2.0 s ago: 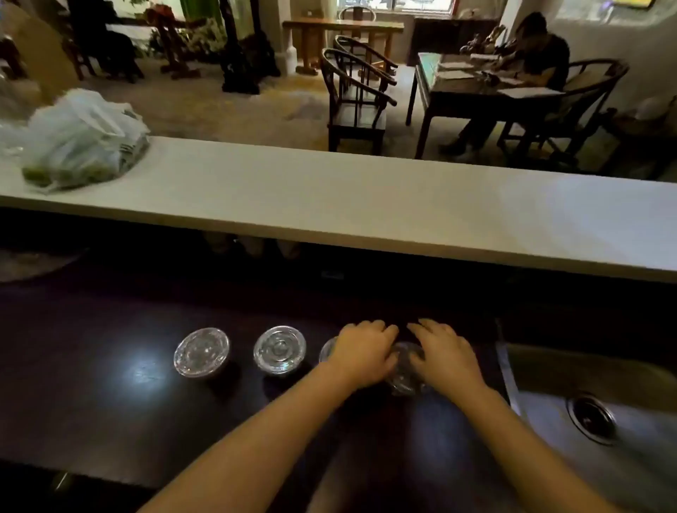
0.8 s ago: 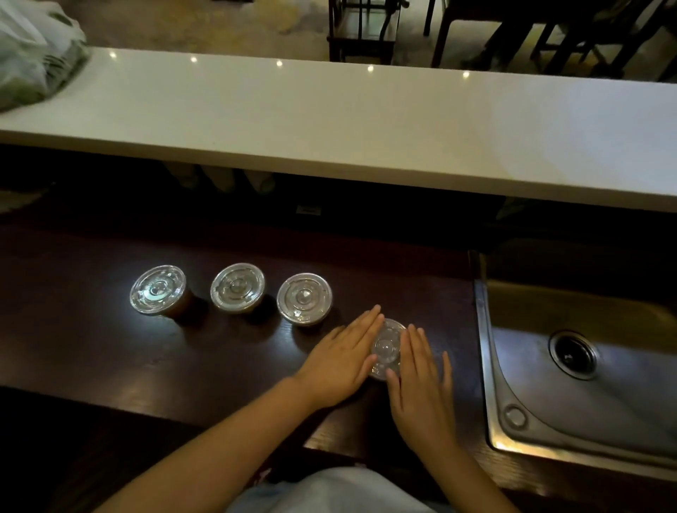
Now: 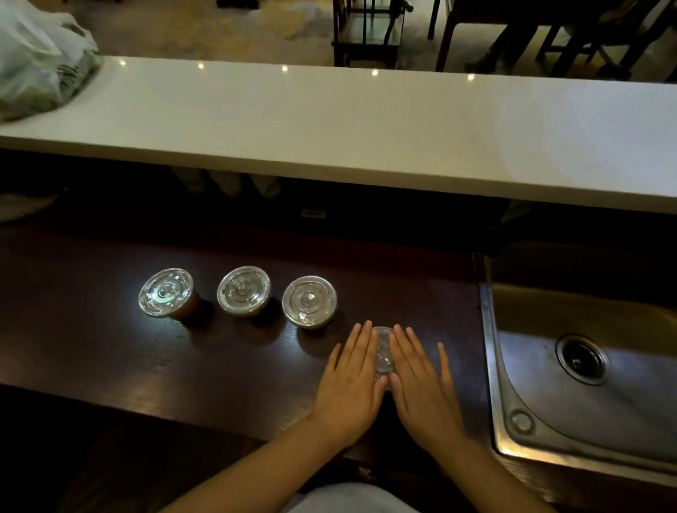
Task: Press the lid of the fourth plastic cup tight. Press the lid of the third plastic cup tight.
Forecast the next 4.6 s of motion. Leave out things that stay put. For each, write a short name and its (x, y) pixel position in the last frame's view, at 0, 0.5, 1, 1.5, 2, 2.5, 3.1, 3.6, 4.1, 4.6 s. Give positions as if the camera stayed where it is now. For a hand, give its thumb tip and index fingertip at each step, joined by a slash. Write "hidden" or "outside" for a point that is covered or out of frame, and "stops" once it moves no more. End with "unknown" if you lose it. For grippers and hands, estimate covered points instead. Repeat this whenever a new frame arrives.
lidded plastic cup of yellowish drink: (382, 351) (384, 359) (397, 316) (415, 310) (410, 324) (413, 301) (398, 320) (393, 318) stops
lidded plastic cup of brown drink: (310, 304) (310, 304) (310, 304) (310, 304) (310, 304) (310, 304) (310, 304) (310, 304) (317, 302) (317, 337)
left hand: (384, 372)/(374, 329) (388, 395)/(380, 351) (401, 339)/(376, 296) (400, 352)/(417, 295) (396, 366)/(414, 313) (374, 316)/(382, 305) (357, 321)/(383, 325) (335, 325)/(349, 323) (311, 348)/(310, 299) (298, 358)/(294, 311)
right hand: (396, 365)/(392, 333) (402, 384)/(397, 373) (430, 323)/(432, 313) (426, 327)/(416, 317) (417, 339)/(405, 330) (435, 310)/(442, 298) (411, 346)/(409, 333) (393, 331)/(387, 314) (318, 308)/(320, 280) (315, 354)/(327, 322)

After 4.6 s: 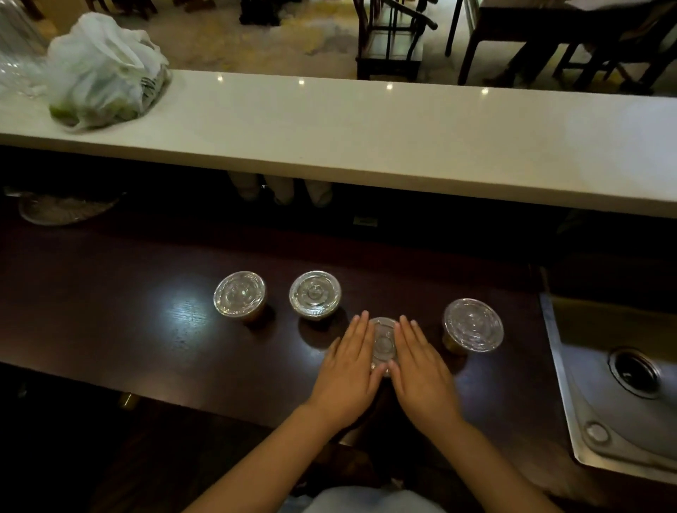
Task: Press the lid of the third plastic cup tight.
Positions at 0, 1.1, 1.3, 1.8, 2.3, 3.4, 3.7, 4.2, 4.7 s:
lidded plastic cup of brown drink: (382, 343) (385, 353) (386, 353) (385, 353) (380, 324) (377, 338) (391, 297) (399, 301) (397, 313)
left hand: (383, 362)/(371, 316) (380, 374)/(371, 332) (383, 374)/(373, 330) (386, 377)/(376, 329) (381, 341)/(358, 292) (380, 379)/(385, 321) (384, 346)/(364, 306) (361, 312)/(381, 311) (348, 315)/(383, 317)
right hand: (393, 359)/(400, 328) (399, 374)/(402, 334) (397, 369)/(400, 335) (394, 386)/(390, 347) (407, 323)/(410, 315) (392, 348)/(382, 341) (423, 301)/(419, 295) (408, 317)/(404, 307) (399, 344)/(399, 324)

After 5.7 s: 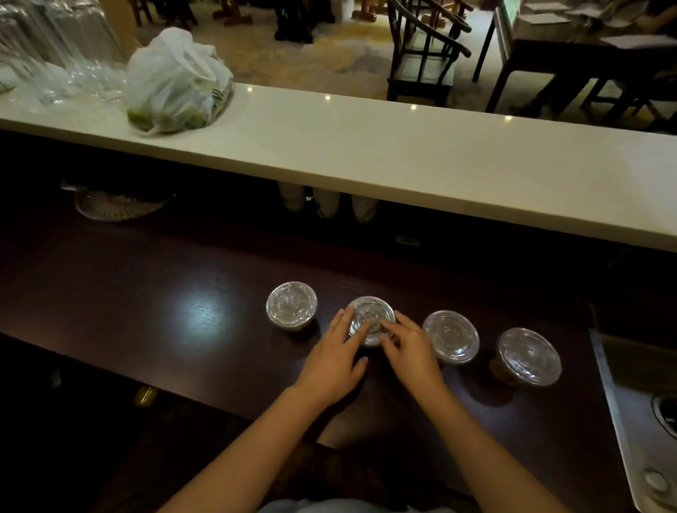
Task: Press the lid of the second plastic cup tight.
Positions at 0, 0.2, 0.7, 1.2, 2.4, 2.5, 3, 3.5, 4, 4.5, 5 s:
lidded plastic cup of dark green drink: (370, 320) (370, 324) (362, 374) (360, 371) (361, 377) (361, 379) (359, 368) (368, 330) (357, 318) (362, 303) (374, 302)
left hand: (365, 355)/(368, 312) (365, 353)/(371, 314) (352, 389)/(355, 353) (353, 387)/(351, 343) (368, 404)/(355, 347) (361, 411)/(359, 352) (360, 396)/(354, 355) (350, 365)/(337, 318) (356, 347)/(360, 299) (346, 344)/(341, 293) (350, 317)/(360, 310)
right hand: (381, 337)/(376, 317) (381, 334)/(378, 318) (373, 393)/(384, 361) (367, 386)/(379, 350) (370, 397)/(370, 350) (371, 407)/(369, 364) (372, 384)/(373, 384) (389, 336)/(389, 331) (364, 338)/(355, 332) (383, 318)/(381, 311) (385, 314)/(386, 306)

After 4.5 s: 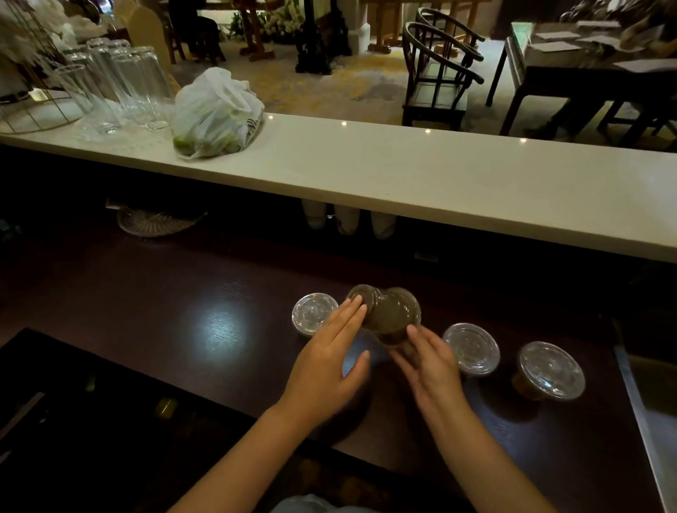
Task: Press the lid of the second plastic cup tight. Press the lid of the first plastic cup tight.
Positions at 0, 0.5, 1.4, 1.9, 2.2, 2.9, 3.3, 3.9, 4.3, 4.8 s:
lidded plastic cup of dark green drink: (385, 313) (395, 314) (395, 332) stops
lidded plastic cup of orange-brown drink: (314, 315) (314, 315) (314, 315) (314, 315) (316, 318) (312, 322) (309, 332) (311, 326) (313, 331) (308, 315)
left hand: (370, 350)/(366, 302) (373, 327)/(382, 321) (356, 333)/(376, 336) (305, 301)/(301, 280) (311, 328)/(305, 297) (312, 335)/(308, 303) (302, 338)/(297, 302) (312, 339)/(302, 306) (320, 357)/(297, 323) (312, 339)/(294, 318)
right hand: (405, 328)/(403, 322) (407, 326)/(408, 318) (398, 375)/(398, 348) (337, 326)/(336, 296) (322, 326)/(328, 294) (314, 336)/(325, 305) (322, 349)/(325, 322) (316, 341)/(324, 308) (326, 353)/(320, 344) (319, 326)/(319, 324)

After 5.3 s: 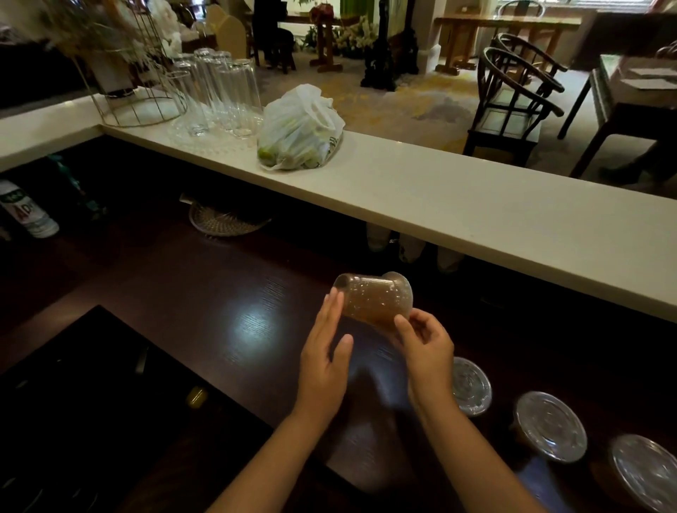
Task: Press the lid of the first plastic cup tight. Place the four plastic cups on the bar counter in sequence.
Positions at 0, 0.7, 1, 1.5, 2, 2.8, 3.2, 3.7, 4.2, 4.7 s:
lidded plastic cup of dark green drink: (467, 386) (467, 386) (467, 386) (467, 386) (467, 386) (467, 386) (458, 386) (463, 376) (557, 225) (569, 180)
lidded plastic cup of orange-brown drink: (373, 299) (376, 337) (385, 323) (396, 322) (393, 349) (393, 351) (396, 350) (396, 351) (480, 212) (499, 162)
left hand: (349, 331)/(342, 292) (391, 378)/(396, 332) (382, 361)/(379, 311) (354, 323)/(373, 326) (351, 349)/(377, 354) (391, 386)/(377, 324) (396, 373)/(401, 338) (398, 376)/(402, 341) (483, 238)/(486, 194) (501, 176)/(505, 143)
right hand: (396, 316)/(400, 309) (390, 350)/(368, 342) (396, 339)/(393, 333) (401, 339)/(403, 333) (394, 376)/(394, 367) (431, 408)/(448, 365) (442, 413)/(457, 375) (452, 400)/(464, 366) (539, 249)/(566, 212) (560, 190)/(579, 161)

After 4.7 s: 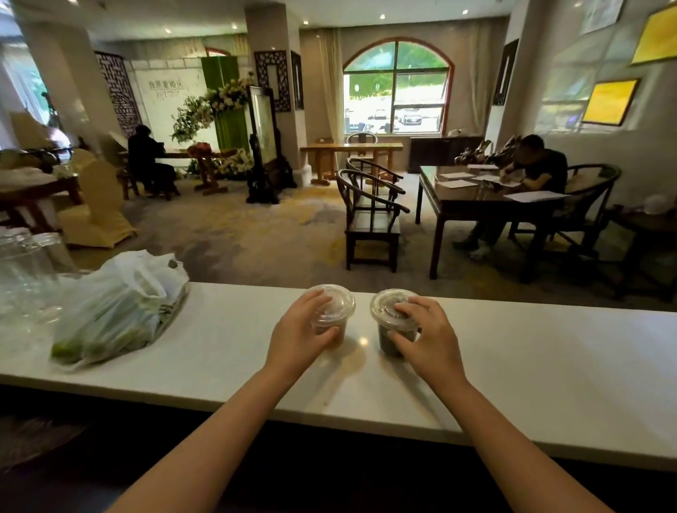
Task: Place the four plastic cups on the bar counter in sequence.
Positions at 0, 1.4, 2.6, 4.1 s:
lidded plastic cup of yellowish drink: outside outside outside (522, 351)
lidded plastic cup of brown drink: outside outside outside (462, 341)
left hand: (335, 330)/(330, 296) (366, 462)/(354, 442) outside (480, 351)/(457, 312)
right hand: (391, 332)/(397, 302) (398, 453)/(410, 435) outside (505, 348)/(512, 320)

